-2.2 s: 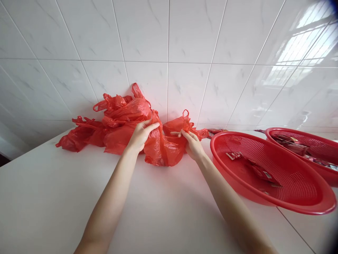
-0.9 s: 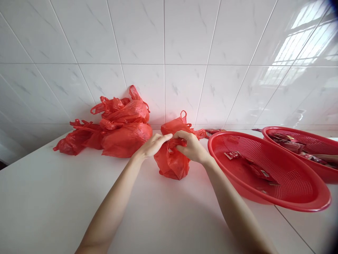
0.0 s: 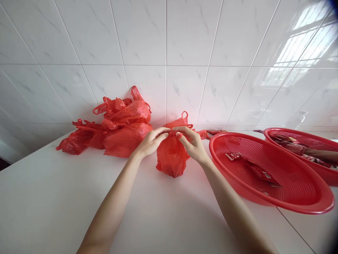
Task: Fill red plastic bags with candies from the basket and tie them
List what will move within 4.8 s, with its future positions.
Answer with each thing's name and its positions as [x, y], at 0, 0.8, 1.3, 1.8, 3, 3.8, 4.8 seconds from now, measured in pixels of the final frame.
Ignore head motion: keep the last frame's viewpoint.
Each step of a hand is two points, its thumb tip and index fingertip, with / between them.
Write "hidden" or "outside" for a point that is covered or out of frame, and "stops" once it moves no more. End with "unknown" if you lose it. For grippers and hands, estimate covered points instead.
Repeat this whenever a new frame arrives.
filled red plastic bag: [172, 155] [168, 156] [167, 154] [173, 161] [176, 164] [73, 139] [95, 118]
left hand: [169, 134]/[174, 132] [158, 137]/[160, 137] [155, 137]/[158, 137] [176, 155]/[178, 145] [173, 151]/[171, 145] [50, 117]/[48, 124] [113, 94]/[113, 92]
right hand: [179, 134]/[172, 132] [186, 147]/[193, 152] [190, 145]/[191, 144] [178, 143]/[175, 138] [167, 150]/[170, 153] [186, 159]/[176, 143] unknown

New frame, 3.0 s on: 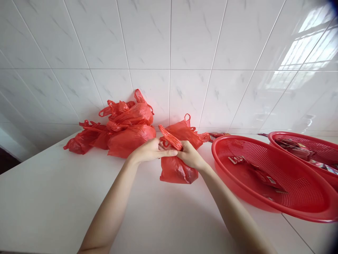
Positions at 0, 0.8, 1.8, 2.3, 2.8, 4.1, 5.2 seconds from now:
filled red plastic bag: [178, 166] [79, 139] [101, 120] stops
thin red plastic bag: hidden hidden hidden hidden hidden [196, 146] [176, 165]
stuffed red bag with loop handles: [183, 133] [183, 133] [183, 133] [187, 140] hidden [176, 136] [176, 136]
left hand: [175, 152]/[174, 146] [62, 118]/[59, 125] [118, 97]/[118, 94] [196, 131]/[195, 128] unknown
right hand: [169, 151]/[172, 155] [188, 160]/[179, 144] unknown

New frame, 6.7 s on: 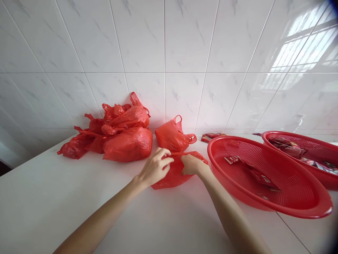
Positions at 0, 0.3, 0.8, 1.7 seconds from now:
left hand: [166, 163]/[172, 162] [156, 173]/[160, 172] [157, 176]/[168, 170] [160, 162]/[169, 162]
right hand: [185, 173]/[184, 169] [184, 172]/[184, 173] [186, 180]/[186, 173] [194, 177]/[187, 172]

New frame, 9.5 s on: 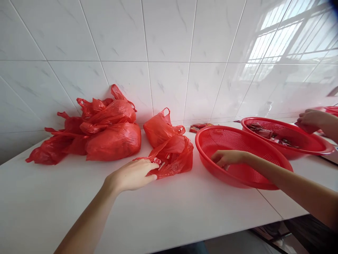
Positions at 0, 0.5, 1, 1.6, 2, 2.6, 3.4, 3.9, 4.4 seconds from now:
handful of small wrapped candies: [223, 166] [205, 149] [162, 153] hidden hidden hidden hidden hidden hidden
right hand: [216, 169]/[216, 170] [195, 134]/[194, 143] [166, 154]/[159, 151] [173, 157]/[168, 144] [184, 168]/[168, 152] [182, 168]/[168, 159] [179, 166]/[171, 162] [174, 151]/[168, 151] [170, 150]/[162, 148]

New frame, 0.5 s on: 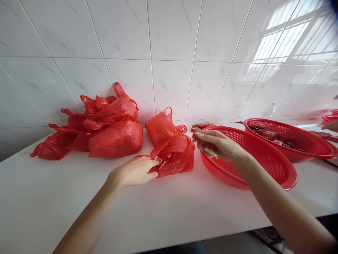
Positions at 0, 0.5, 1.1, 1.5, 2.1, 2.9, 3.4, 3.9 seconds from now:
handful of small wrapped candies: [208, 149] [164, 152] hidden hidden hidden hidden hidden hidden
right hand: [198, 134]/[197, 143] [167, 153]/[161, 150] [174, 156]/[170, 143] [185, 167]/[169, 151] [184, 168]/[169, 158] [180, 166]/[173, 161] [176, 151]/[170, 150] [172, 149]/[164, 147]

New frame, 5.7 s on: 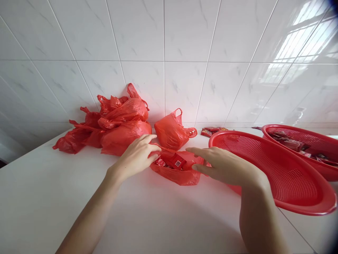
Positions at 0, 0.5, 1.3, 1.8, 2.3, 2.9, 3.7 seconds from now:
thin red plastic bag: [177, 169] [177, 169] [172, 169] [172, 156] [174, 157] [175, 156] [168, 158]
left hand: [158, 153]/[162, 153] [150, 163]/[153, 154] [156, 165]/[160, 165] [145, 153]/[154, 147] [139, 136]/[144, 130] [166, 138]/[164, 119] [164, 120]/[162, 115]
right hand: [196, 162]/[187, 156] [194, 157]/[194, 160] [180, 160]/[185, 161] [200, 152]/[190, 148] [209, 133]/[201, 127] [192, 139]/[187, 117] [166, 146]/[164, 140]

